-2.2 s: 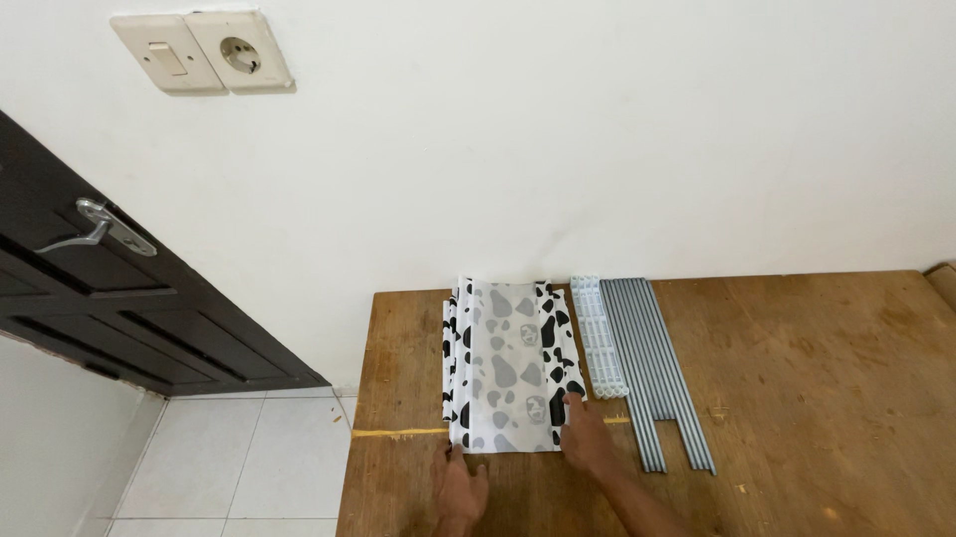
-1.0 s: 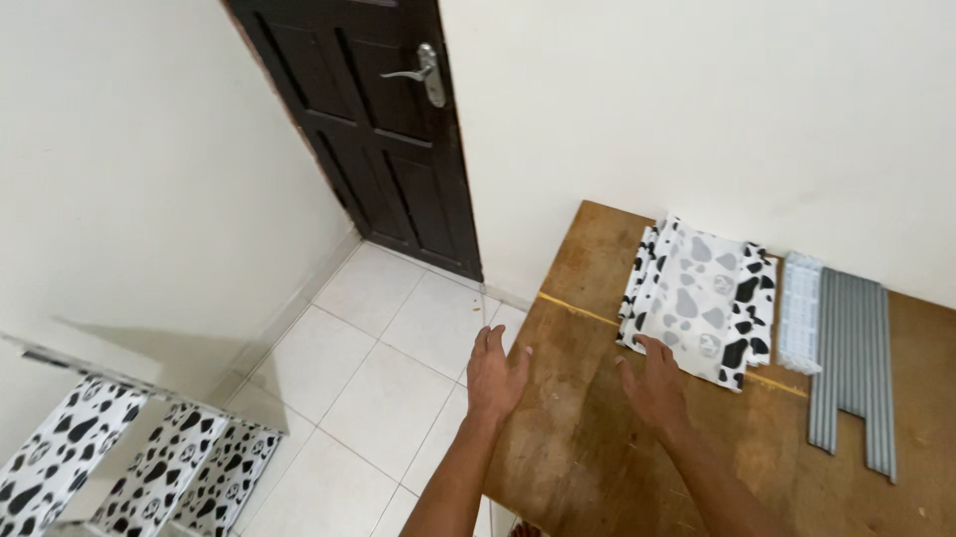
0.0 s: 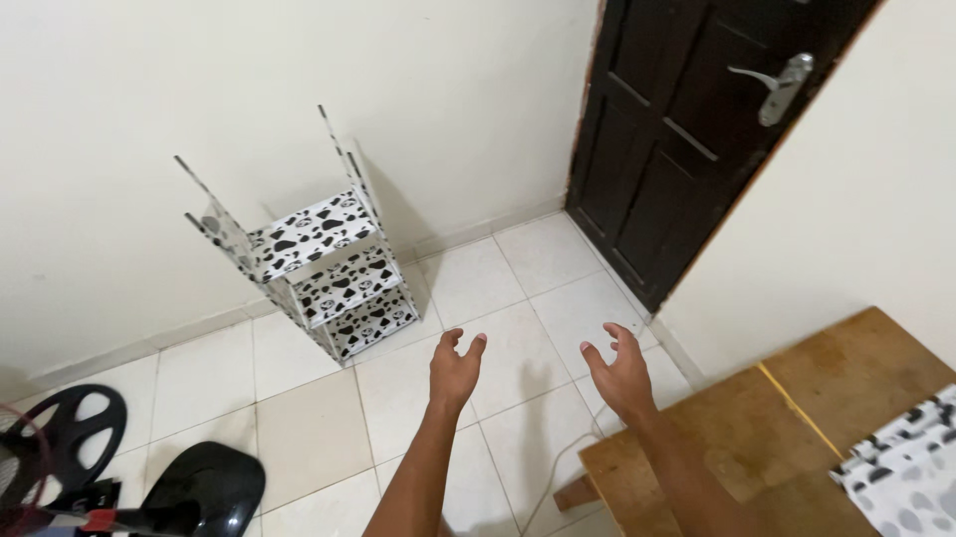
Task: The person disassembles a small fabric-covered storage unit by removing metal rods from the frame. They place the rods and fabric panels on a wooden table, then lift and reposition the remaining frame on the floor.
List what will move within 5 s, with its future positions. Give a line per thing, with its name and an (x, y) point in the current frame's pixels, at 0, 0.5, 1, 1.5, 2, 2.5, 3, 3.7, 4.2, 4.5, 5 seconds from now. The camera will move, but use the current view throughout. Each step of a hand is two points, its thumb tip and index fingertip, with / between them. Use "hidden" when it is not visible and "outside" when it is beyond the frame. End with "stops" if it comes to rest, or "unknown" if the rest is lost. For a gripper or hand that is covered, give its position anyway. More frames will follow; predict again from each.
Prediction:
cow-print shelf rack with metal rods: (326, 276) (326, 276) (326, 276) (326, 276) (330, 229) (329, 229) (319, 221) (311, 218) (307, 209) (304, 206) (288, 197)
cow-print fabric side panel: (354, 182) (354, 182) (354, 182) (354, 182) (362, 155) (377, 168) (376, 165) (382, 172) (379, 170) (383, 177) (386, 176)
cow-print fabric side panel: (232, 239) (232, 239) (232, 239) (232, 239) (232, 217) (236, 197) (228, 199) (232, 186) (234, 186) (232, 210) (232, 205)
left hand: (482, 335)/(457, 329) (353, 302)/(338, 304) (270, 273)/(257, 281) (220, 226)/(202, 240) (225, 215)/(209, 225) (212, 204)/(220, 217) (203, 205)/(211, 219) (216, 198)/(216, 212) (226, 181)/(206, 175) (288, 156)/(283, 157) (365, 138)/(355, 146)
right hand: (585, 345)/(607, 323) (454, 275)/(476, 256) (385, 222)/(405, 207) (357, 163)/(377, 150) (362, 145)/(373, 151) (365, 157)/(377, 162) (374, 160)/(386, 164) (371, 159)/(392, 158) (374, 157)/(380, 163) (365, 153)/(373, 157) (360, 154)/(363, 154)

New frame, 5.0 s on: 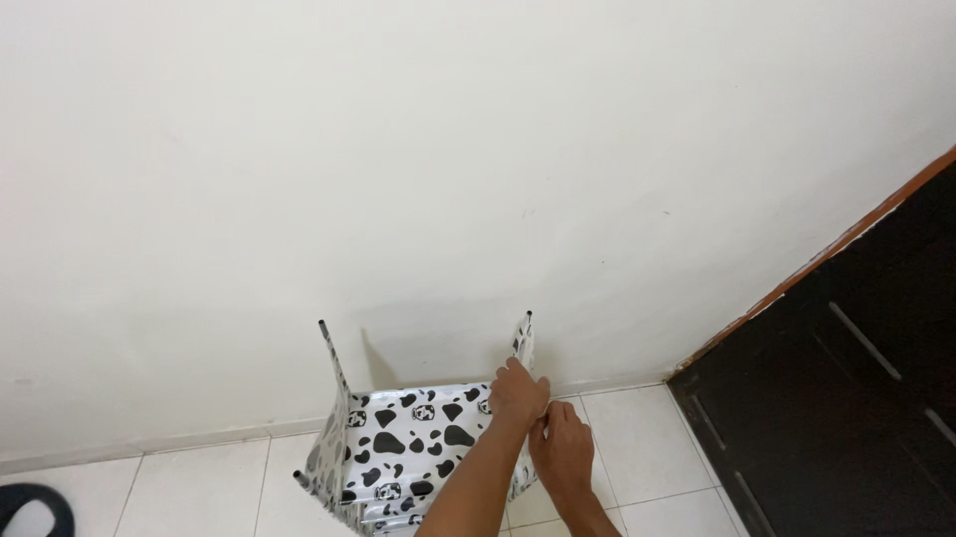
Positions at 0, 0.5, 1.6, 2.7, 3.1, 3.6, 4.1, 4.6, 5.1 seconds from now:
cow-print fabric side panel: (521, 385) (527, 383) (564, 389) (574, 375) (576, 385) (589, 336) (491, 355) (454, 422) (464, 444)
left hand: (543, 381)/(517, 376) (549, 359)/(539, 364) (574, 310)/(565, 319) (559, 487)/(554, 462) (570, 503)/(557, 496) (552, 503)/(543, 473) (413, 396)/(423, 406) (395, 458)/(389, 442) (404, 440)/(385, 419)
right hand: (540, 418)/(546, 421) (548, 404)/(557, 413) (581, 360)/(588, 371) (580, 348)/(606, 348) (608, 337)/(614, 339) (635, 300)/(639, 302) (526, 314)/(529, 320) (511, 387)/(511, 388) (516, 414)/(513, 413)

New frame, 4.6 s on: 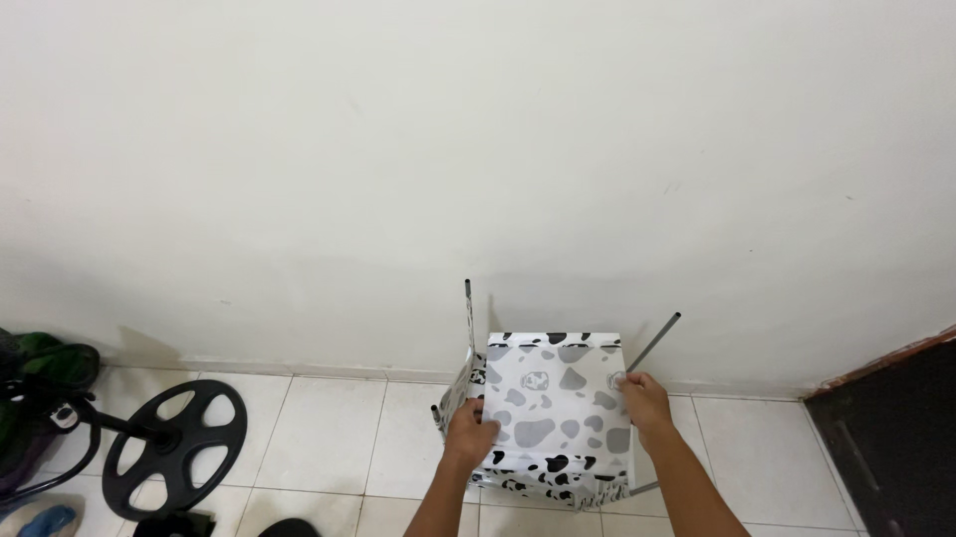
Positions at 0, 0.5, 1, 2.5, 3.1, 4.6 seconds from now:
cow-print fabric side panel: (556, 403) (561, 429) (562, 432) (546, 433) stops
cow-print fabric side panel: (459, 388) (459, 388) (463, 359) (451, 328) (448, 290) (557, 440)
left hand: (497, 424)/(492, 407) (507, 408)/(491, 385) (474, 385)/(462, 367) (445, 399)/(439, 406) (433, 376)/(431, 387) (518, 455)/(510, 419)
right hand: (620, 380)/(619, 381) (619, 409)/(614, 408) (616, 404)/(624, 397) (440, 307)/(452, 324) (432, 270)/(449, 292) (600, 427)/(598, 430)

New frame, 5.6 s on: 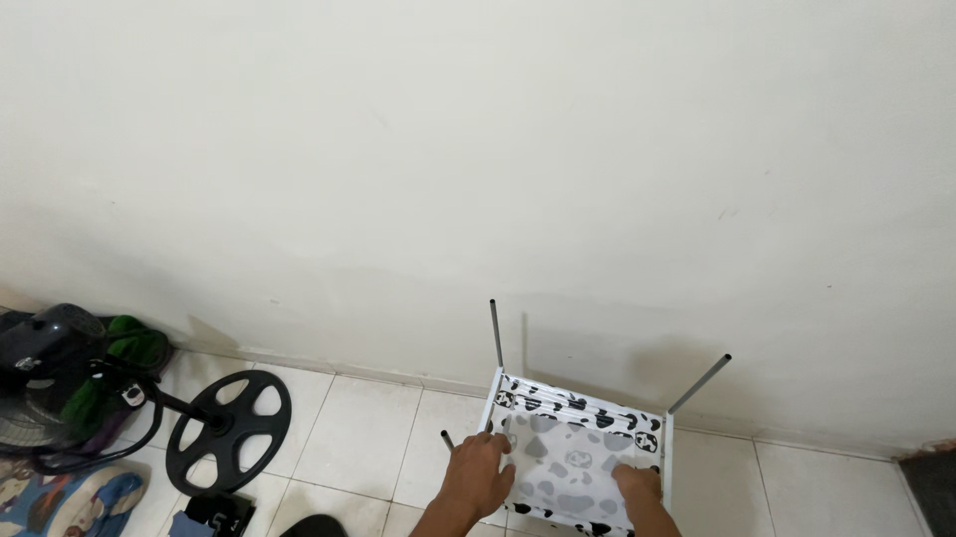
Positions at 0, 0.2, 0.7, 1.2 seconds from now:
cow-print fabric side panel: (572, 458) (574, 454) (570, 449) (611, 452)
cow-print fabric side panel: (569, 468) (569, 462) (560, 451) (595, 462)
left hand: (510, 468)/(505, 452) (508, 465)/(501, 450) (518, 426)/(505, 419) (559, 404)/(566, 355)
right hand: (612, 465)/(626, 473) (604, 441)/(612, 450) (599, 424)/(604, 426) (619, 438)/(619, 435)

